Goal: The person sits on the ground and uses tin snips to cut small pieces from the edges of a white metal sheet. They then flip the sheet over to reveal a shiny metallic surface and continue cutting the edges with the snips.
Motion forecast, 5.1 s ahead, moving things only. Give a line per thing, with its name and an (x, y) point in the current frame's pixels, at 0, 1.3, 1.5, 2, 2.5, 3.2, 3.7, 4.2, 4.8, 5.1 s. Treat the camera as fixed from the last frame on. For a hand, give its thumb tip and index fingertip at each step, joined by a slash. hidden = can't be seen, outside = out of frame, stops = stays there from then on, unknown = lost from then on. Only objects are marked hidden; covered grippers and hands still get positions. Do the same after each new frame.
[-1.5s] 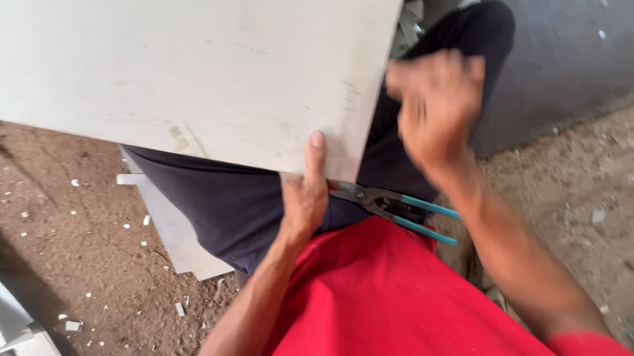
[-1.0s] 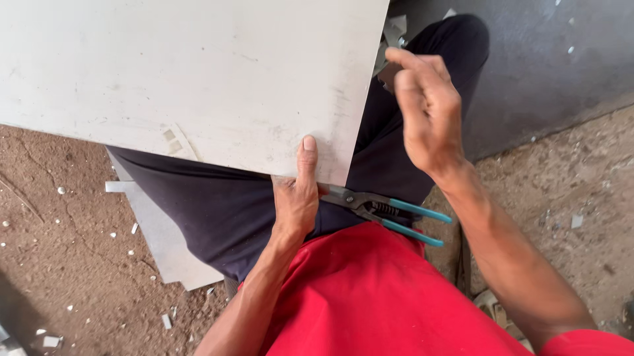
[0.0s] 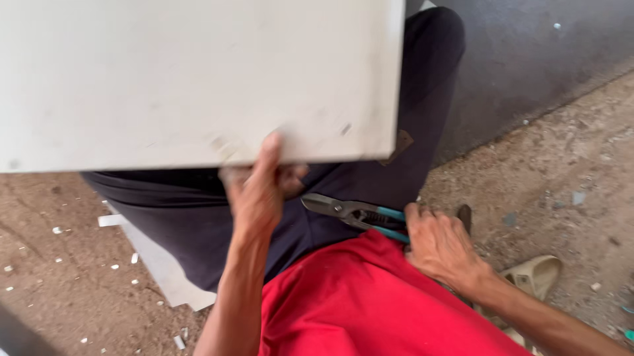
white metal sheet: (198, 69) (284, 64) (274, 76) (192, 97) (166, 116) (159, 107) (167, 78) (140, 78) (154, 91) (158, 107)
tin snips with teal handles: (362, 215) (408, 153) (404, 179) (324, 186) (259, 187) (250, 184) (253, 167) (268, 159) (272, 116) (260, 112)
white metal offcut strip: hidden hidden hidden hidden hidden (269, 154) (271, 147) (229, 151) (221, 139) (221, 145)
left hand: (270, 144)/(274, 153) (375, 98)/(382, 93) (373, 94)/(376, 92) (139, 172)/(147, 171) (172, 195)/(179, 190) (179, 194)/(187, 197) (205, 186)/(209, 187) (158, 181)/(145, 180) (163, 173)/(153, 151) (155, 174)/(143, 151)
right hand: (420, 246)/(421, 224) (398, 212)/(386, 206) (401, 240)/(390, 232) (367, 221)/(353, 208) (306, 224)/(285, 207) (288, 210)/(284, 205) (291, 189)/(290, 186) (317, 181)/(315, 177) (322, 132)/(309, 124) (306, 116)/(295, 110)

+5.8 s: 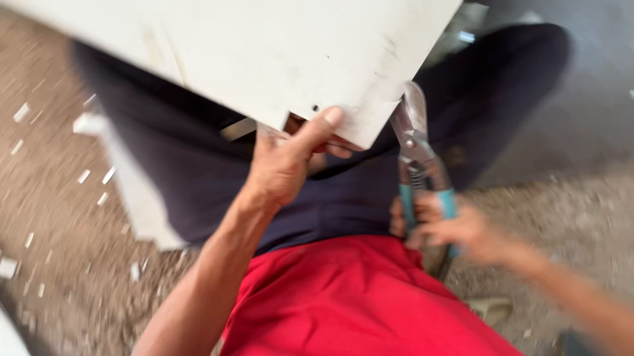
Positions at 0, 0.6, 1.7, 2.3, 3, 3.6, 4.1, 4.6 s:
white metal sheet: (267, 44) (395, 18) (204, 58) (172, 48) (180, 55) (188, 56) (195, 56) (187, 60)
tin snips with teal handles: (419, 163) (434, 153) (373, 164) (255, 123) (232, 121) (266, 109) (292, 104) (279, 149)
left hand: (330, 108)/(333, 101) (471, 88)/(460, 79) (237, 117)/(229, 108) (165, 120)/(182, 102) (174, 108)/(180, 90) (197, 103)/(201, 91) (190, 102)/(192, 89) (209, 104)/(210, 95)
right hand: (419, 227)/(385, 201) (409, 216)/(397, 170) (398, 210)/(392, 210) (365, 146)/(342, 130) (334, 156)/(314, 143) (336, 147)/(327, 145) (386, 121)/(370, 114) (331, 208)/(310, 182)

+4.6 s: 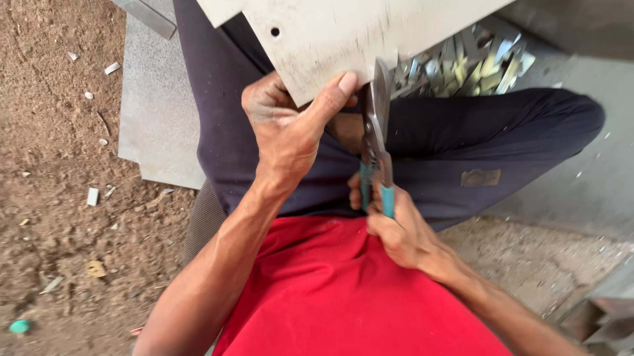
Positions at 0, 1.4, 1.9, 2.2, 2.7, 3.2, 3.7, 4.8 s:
white metal sheet: (347, 30) outside outside outside outside outside hidden hidden
tin snips with teal handles: (376, 148) (386, 219) (393, 222) stops
left hand: (347, 80)/(344, 72) outside (313, 39)/(311, 60) outside outside (256, 96)/(216, 65) outside outside
right hand: (377, 219)/(360, 187) (399, 256)/(394, 233) (466, 157)/(513, 126) (401, 198)/(398, 177) (418, 167)/(415, 158) (529, 119)/(522, 110) outside outside

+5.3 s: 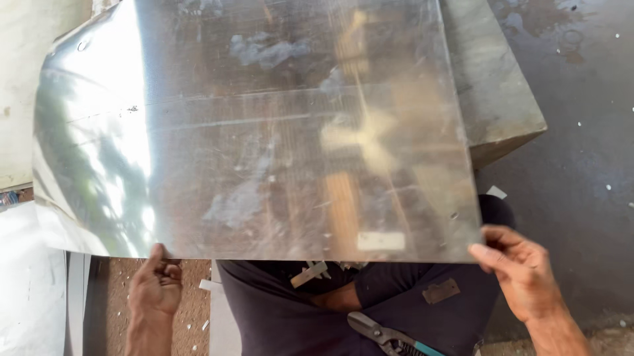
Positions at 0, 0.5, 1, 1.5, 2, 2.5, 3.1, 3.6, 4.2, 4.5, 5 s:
shiny metal sheet: (258, 124) (281, 86) (320, 115) (327, 149) (331, 175) (360, 196) (360, 196) (360, 196) (360, 196) (360, 196) (355, 237)
tin snips with teal handles: (389, 339) (389, 339) (389, 339) (389, 339) (389, 339) (389, 339) (389, 339) (389, 339) (389, 339) (389, 339) outside
small brown metal template: (441, 291) (441, 291) (441, 291) (441, 291) (489, 293) (537, 296) (550, 296) (560, 296) (573, 298) (482, 300) (482, 300)
left hand: (156, 247)/(161, 252) (189, 200)/(198, 193) (228, 221)/(237, 231) (272, 234)/(281, 253) (425, 240)/(489, 223) (432, 246)/(491, 234) (445, 251)/(495, 228) (431, 250)/(488, 237) (429, 255)/(483, 240) (486, 335)/(481, 307) (368, 292)/(367, 290)
right hand: (480, 249)/(480, 232) (560, 105)/(563, 92) (582, 202)/(584, 197) (546, 286)/(542, 275) (511, 315)/(517, 308) (519, 300)/(526, 291) (479, 276)/(482, 271) (564, 325)/(558, 304) (524, 289)/(533, 286) outside/(490, 340) outside

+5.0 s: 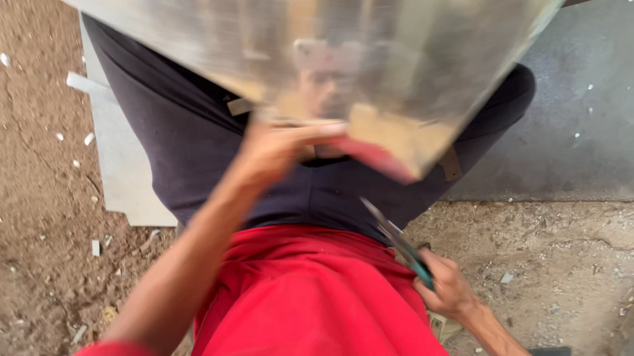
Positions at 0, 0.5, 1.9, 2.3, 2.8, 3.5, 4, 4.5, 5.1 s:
shiny metal sheet: (337, 54) (259, 61) (344, 45) (356, 38) (361, 31) (348, 48) (326, 24) (326, 24) outside
tin snips with teal handles: (401, 245) (347, 162) (416, 179) (421, 175) (431, 171) (438, 166) (432, 192) (414, 194) (445, 166)
left hand: (343, 125)/(340, 126) (251, 133)/(260, 128) (422, 109)/(422, 107) (423, 110)/(422, 103) (432, 115)/(431, 110) (413, 146)/(410, 147) (446, 188)/(429, 198) (484, 78)/(507, 63) (420, 82)/(421, 73)
right hand: (417, 271)/(414, 262) (395, 216)/(365, 182) (388, 242)/(379, 201) (392, 232)/(386, 187) (390, 208)/(382, 181) (396, 185)/(389, 184) (413, 237)/(411, 233) (399, 237)/(394, 231) (406, 209)/(394, 181)

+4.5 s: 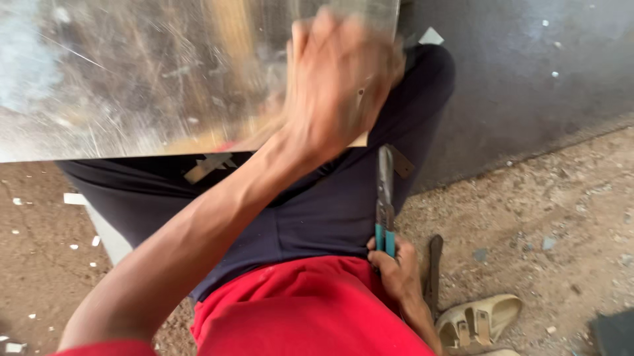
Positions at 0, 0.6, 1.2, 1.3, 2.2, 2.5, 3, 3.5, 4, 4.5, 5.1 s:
shiny metal sheet: (188, 74) (224, 45) (230, 38) (232, 36) (240, 51) (222, 90) (129, 121) (124, 126) (120, 126) (201, 92) (237, 56)
tin snips with teal handles: (385, 208) (395, 178) (369, 152) (368, 143) (375, 168) (420, 226) (318, 159) (319, 152) (317, 154) (406, 181) (375, 152)
narrow shiny metal offcut: hidden hidden hidden hidden hidden hidden (225, 150) (225, 148) (231, 156) (273, 171) hidden
left hand: (383, 95)/(396, 78) (342, 108)/(346, 97) (364, 96)/(366, 87) (365, 95)/(366, 86) (364, 108)/(365, 99) (263, 137)/(265, 142) (228, 157)/(221, 138) (224, 156)/(218, 134) (228, 162)/(228, 143) (250, 148)/(257, 146) (349, 100)/(358, 93)
right hand: (380, 253)/(377, 248) (367, 229)/(352, 202) (340, 203)/(332, 175) (334, 197)/(326, 175) (351, 219)/(339, 203) (431, 264)/(430, 261) (345, 195)/(332, 176) (345, 180)/(344, 173) (341, 173)/(346, 171) (415, 219)/(410, 221) (357, 213)/(348, 196)

